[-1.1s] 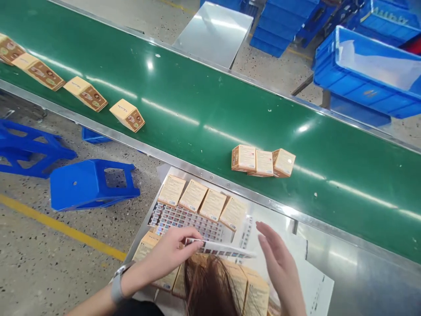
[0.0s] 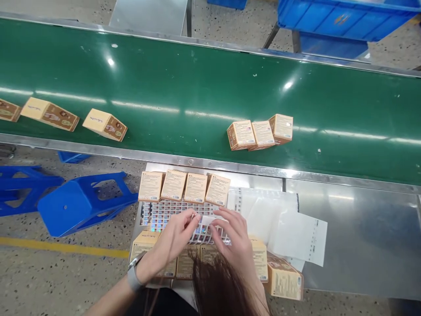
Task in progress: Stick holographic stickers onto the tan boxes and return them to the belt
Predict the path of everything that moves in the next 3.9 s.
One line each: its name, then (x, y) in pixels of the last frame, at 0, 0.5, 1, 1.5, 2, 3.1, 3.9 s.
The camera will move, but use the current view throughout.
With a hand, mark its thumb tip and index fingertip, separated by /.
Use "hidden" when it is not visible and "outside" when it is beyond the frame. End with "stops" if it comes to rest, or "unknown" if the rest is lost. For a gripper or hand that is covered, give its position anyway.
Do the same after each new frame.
holographic sticker sheet: (207, 229) (205, 240) (203, 240) (197, 223) (199, 222) (186, 222) (174, 223)
small holographic sticker: hidden hidden hidden hidden hidden (186, 205) (182, 187)
left hand: (199, 214)/(192, 229) (206, 221)/(199, 231) (206, 224)/(197, 233) (197, 209)/(184, 222) (189, 208)/(192, 218) (187, 208)/(183, 221) (165, 221)/(166, 225)
right hand: (215, 224)/(212, 225) (228, 192)/(226, 193) (225, 185)/(235, 187) (206, 214)/(200, 211) (210, 198)/(209, 200) (192, 210)/(188, 205) (182, 187)/(186, 190)

